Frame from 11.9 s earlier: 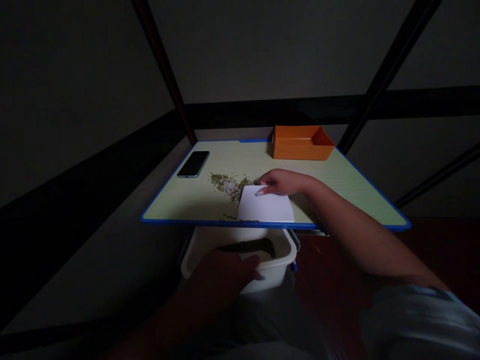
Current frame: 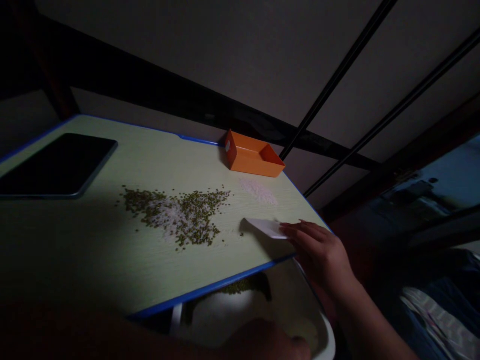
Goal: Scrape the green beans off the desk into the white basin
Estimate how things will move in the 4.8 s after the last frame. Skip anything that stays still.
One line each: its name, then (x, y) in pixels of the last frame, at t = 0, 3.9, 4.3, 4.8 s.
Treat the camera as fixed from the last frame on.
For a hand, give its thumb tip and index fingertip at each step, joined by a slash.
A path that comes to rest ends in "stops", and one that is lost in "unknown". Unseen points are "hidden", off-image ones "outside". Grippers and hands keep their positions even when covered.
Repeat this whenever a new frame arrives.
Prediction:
white plastic scraper: (269, 228) (285, 260) (277, 238) (265, 240)
white plastic basin: (253, 315) hidden (252, 326) (253, 312)
right hand: (289, 238)/(280, 233) (315, 271)/(302, 264) (290, 229)/(278, 223) (267, 219)/(253, 205)

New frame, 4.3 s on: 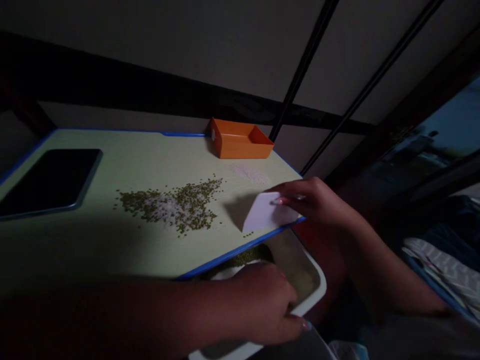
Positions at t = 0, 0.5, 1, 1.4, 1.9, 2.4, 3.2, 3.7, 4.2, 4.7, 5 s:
white plastic scraper: (269, 212) (259, 216) (255, 221) (270, 217) (256, 248) (250, 235) (243, 191) (279, 177) (236, 167) (223, 179) (227, 176)
white plastic basin: (259, 288) (258, 277) (260, 278) (266, 277) (282, 303) (284, 302) (268, 277) (264, 277) (265, 271) stops
left hand: (309, 333)/(283, 317) (302, 325)/(272, 313) (302, 333)/(271, 317) (303, 332)/(271, 317) (304, 326)/(300, 292) (302, 330)/(297, 297) (300, 331)/(270, 310) (291, 324)/(267, 316) (271, 314)/(259, 312) (269, 310)/(258, 309) (271, 309)/(261, 308)
right hand: (279, 202)/(268, 199) (258, 197)/(244, 188) (249, 209)/(240, 190) (273, 207)/(278, 201) (280, 267)/(267, 261) (267, 251)/(246, 240) (258, 201)/(244, 193) (293, 175)/(290, 173) (235, 150)/(235, 147) (221, 163)/(223, 163) (226, 157)/(226, 157)

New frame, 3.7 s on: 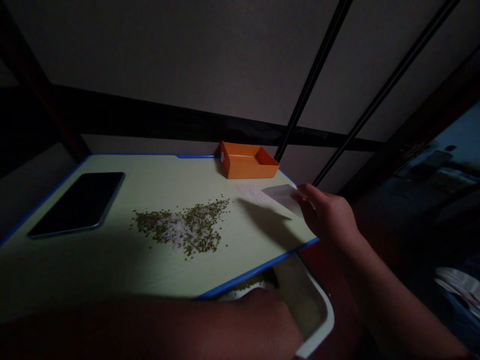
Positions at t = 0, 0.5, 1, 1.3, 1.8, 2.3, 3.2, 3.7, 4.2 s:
white plastic scraper: (286, 199) (244, 187) (231, 199) (235, 196) (234, 203) (230, 205) (224, 212) (242, 195) (243, 202)
left hand: outside/(276, 358) (280, 356)/(267, 352) (278, 350)/(265, 348) (280, 349)/(269, 347) outside/(277, 359) outside/(293, 349) outside/(283, 356) unknown
right hand: (299, 198)/(296, 195) (242, 172)/(242, 168) (229, 184)/(231, 183) (234, 178)/(235, 178) (233, 187)/(236, 186) (228, 187)/(230, 187) (224, 192)/(226, 192) (241, 178)/(243, 178) (236, 188)/(236, 184)

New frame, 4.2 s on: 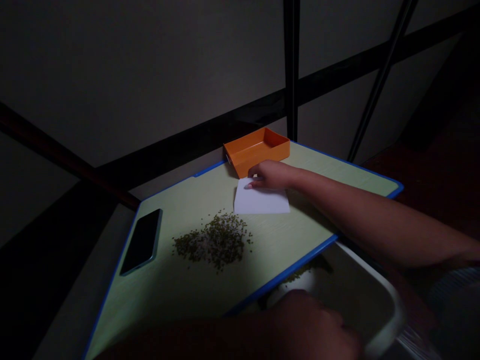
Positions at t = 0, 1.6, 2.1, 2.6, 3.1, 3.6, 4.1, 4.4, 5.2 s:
white plastic scraper: (261, 197) (268, 201) (267, 202) (267, 205) (265, 206) (259, 209) (257, 215) (258, 218) (261, 227)
right hand: (248, 186)/(249, 180) (254, 192)/(251, 190) (254, 192)/(250, 191) (253, 194)/(248, 193) (250, 198)/(245, 195) (244, 203)/(239, 198) (243, 208)/(237, 204) (243, 211)/(236, 207) (246, 221)/(243, 216)

